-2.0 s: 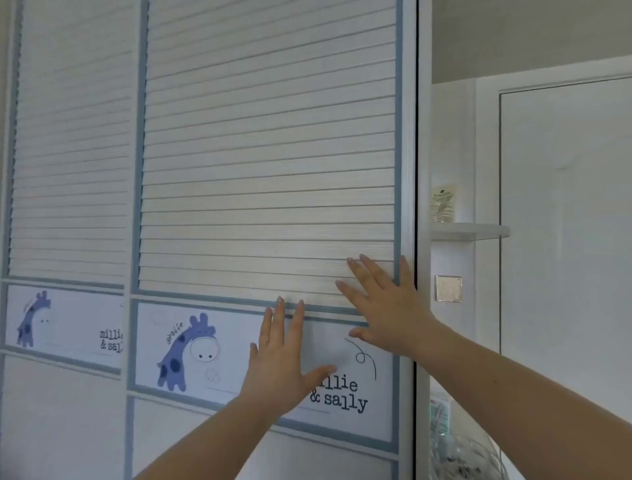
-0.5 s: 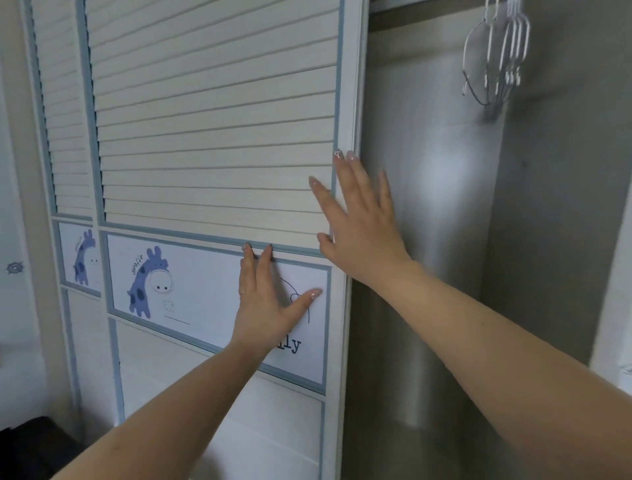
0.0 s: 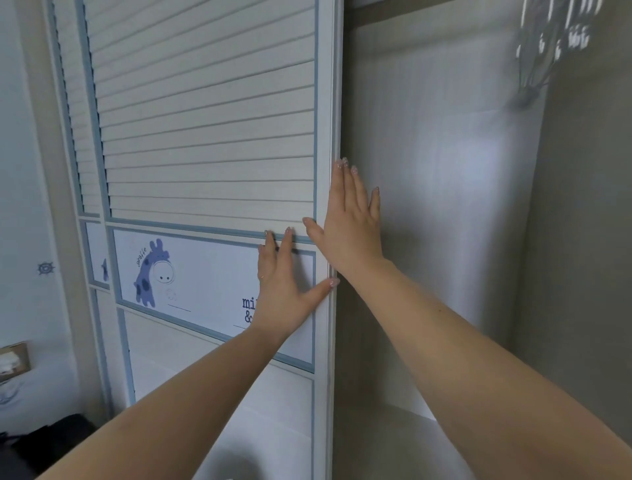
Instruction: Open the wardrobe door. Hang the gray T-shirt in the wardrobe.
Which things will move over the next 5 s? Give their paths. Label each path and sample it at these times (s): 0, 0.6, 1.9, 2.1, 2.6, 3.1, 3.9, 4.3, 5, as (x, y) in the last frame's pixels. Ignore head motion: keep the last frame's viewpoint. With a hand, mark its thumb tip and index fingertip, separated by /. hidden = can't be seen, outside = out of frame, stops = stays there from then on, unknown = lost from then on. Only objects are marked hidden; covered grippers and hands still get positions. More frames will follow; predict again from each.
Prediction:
white louvered sliding wardrobe door: (207, 220) (177, 212) (163, 212) (164, 212) (167, 208) stops
left hand: (337, 275)/(287, 225) (279, 264)/(248, 220) (221, 255)/(201, 220) (219, 255)/(200, 219) (173, 283)/(171, 272) outside unknown
right hand: (305, 212)/(340, 159) (246, 214)/(276, 167) (193, 216)/(216, 169) (192, 218)/(215, 170) (165, 248)/(156, 229) outside unknown

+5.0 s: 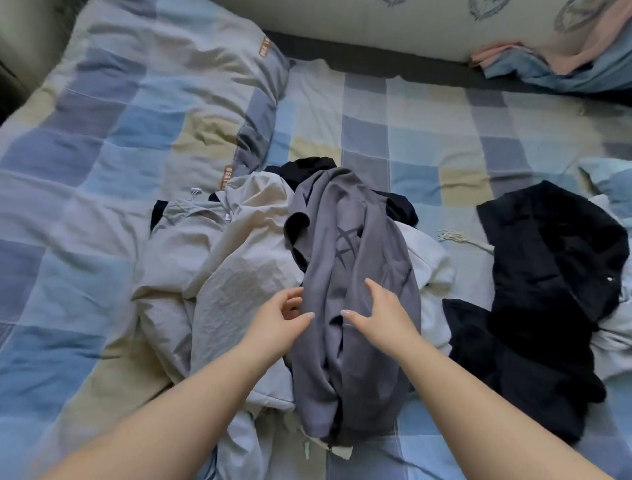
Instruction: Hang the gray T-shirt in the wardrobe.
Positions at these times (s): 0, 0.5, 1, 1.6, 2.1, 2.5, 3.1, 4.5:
dark gray T-shirt: (351, 297) (350, 289) (377, 311) hidden hidden hidden hidden hidden
left hand: (311, 314)/(307, 291) (349, 283)/(337, 266) (404, 250)/(415, 243) unknown
right hand: (341, 309)/(367, 275) (352, 301)/(341, 283) (421, 266)/(433, 217) unknown

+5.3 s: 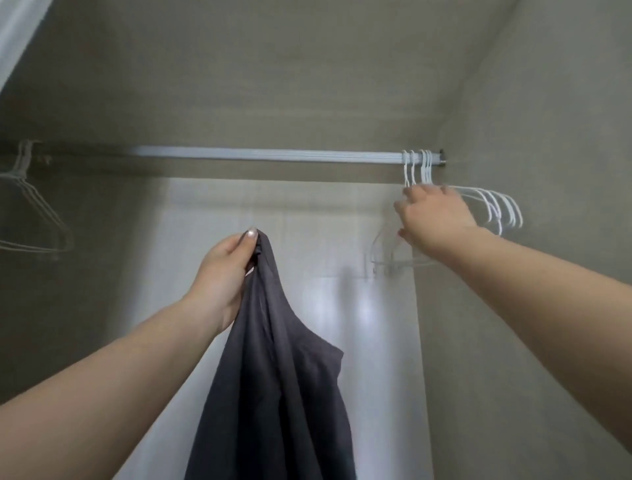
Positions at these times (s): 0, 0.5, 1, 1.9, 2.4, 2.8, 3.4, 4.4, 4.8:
dark gray T-shirt: (276, 386) (262, 377) (234, 379) (145, 443) (160, 478) outside outside outside outside
white wire hanger: (400, 220) (403, 223) (324, 215) (259, 289) (242, 313) (220, 325) (174, 376) (263, 376) (242, 367)
left hand: (253, 229)/(266, 241) (266, 248)/(275, 263) (229, 260)/(239, 274) (210, 283)/(208, 295) (212, 290)/(221, 290) (197, 289)/(199, 315) (158, 337)/(143, 374) (179, 374)/(165, 386) (164, 373)/(174, 382)
right hand: (403, 219)/(401, 202) (450, 189)/(444, 184) (391, 186)/(390, 182) (326, 263)/(326, 256) (261, 378)/(249, 353) outside (312, 435)/(337, 428) (314, 419)/(301, 392) (323, 416)/(318, 409)

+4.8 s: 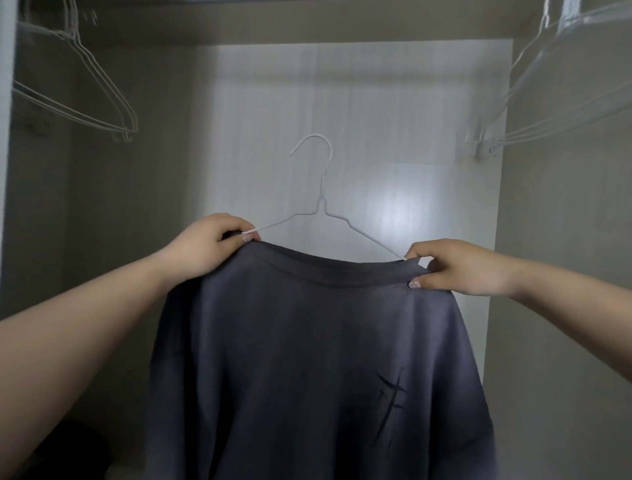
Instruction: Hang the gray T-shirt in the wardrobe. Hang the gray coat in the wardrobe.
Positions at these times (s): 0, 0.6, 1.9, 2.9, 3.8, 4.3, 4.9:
dark gray T-shirt: (318, 371) (313, 342) (215, 162) (195, 214) hidden hidden hidden
white wire hanger: (322, 238) (301, 207) (204, 48) (190, 34) hidden hidden hidden
left hand: (252, 236)/(263, 243) (286, 200)/(268, 191) (207, 70)/(222, 68) (183, 94)/(179, 71) unknown
right hand: (407, 283)/(402, 276) (352, 219)/(334, 218) (188, 36)/(196, 46) (210, 41)/(209, 33) unknown

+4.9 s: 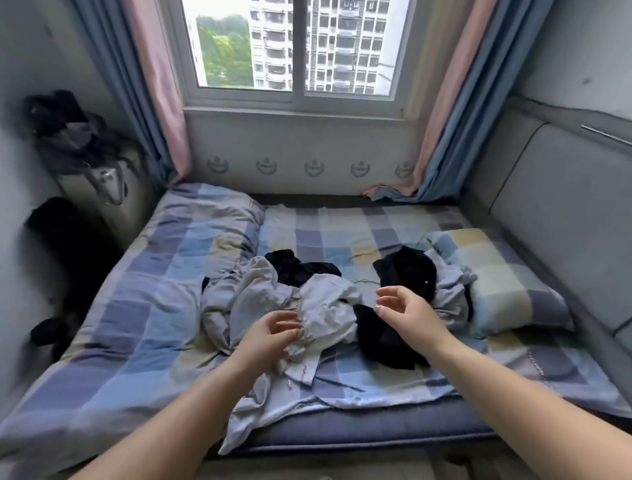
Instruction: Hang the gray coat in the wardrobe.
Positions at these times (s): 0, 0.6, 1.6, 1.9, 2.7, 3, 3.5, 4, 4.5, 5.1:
light gray zip coat: (247, 302) (247, 302) (249, 307) (258, 303) (286, 233) (284, 224) (253, 198) (297, 199) (463, 309) hidden
left hand: (298, 330)/(300, 316) (247, 299)/(248, 293) (273, 306)/(273, 293) (264, 284)/(264, 290) (266, 202)/(252, 206) (269, 168)/(265, 179) (301, 93)/(301, 98) (291, 144)/(311, 145) (451, 296)/(441, 301) unknown
right hand: (372, 307)/(372, 295) (300, 278)/(301, 276) (289, 314)/(288, 306) (298, 294)/(293, 292) (316, 198)/(310, 198) (315, 177)/(307, 174) (273, 158)/(282, 149) (387, 124)/(377, 120) outside unknown

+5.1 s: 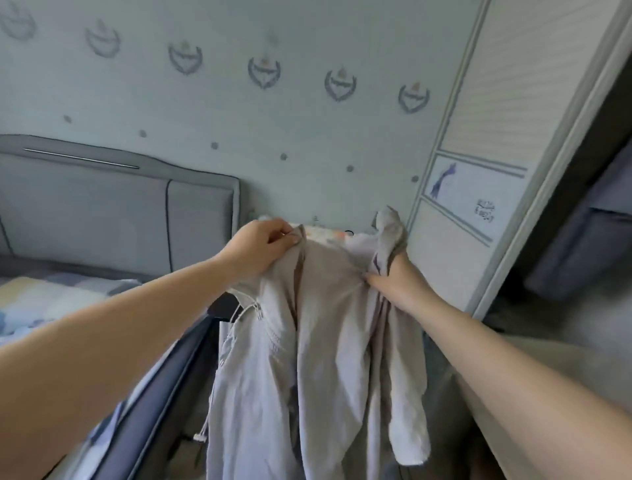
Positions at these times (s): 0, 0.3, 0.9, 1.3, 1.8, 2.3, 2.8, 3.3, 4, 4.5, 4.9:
light gray zip coat: (321, 351) (400, 359) (480, 312) (517, 328) outside outside outside outside outside outside outside
left hand: (298, 236)/(294, 243) (411, 228)/(406, 231) (497, 225)/(479, 216) (513, 289)/(518, 282) (570, 315)/(561, 319) outside outside outside outside outside outside
right hand: (362, 272)/(377, 261) (428, 258)/(460, 213) (564, 213)/(551, 205) outside/(630, 217) outside outside outside outside unknown

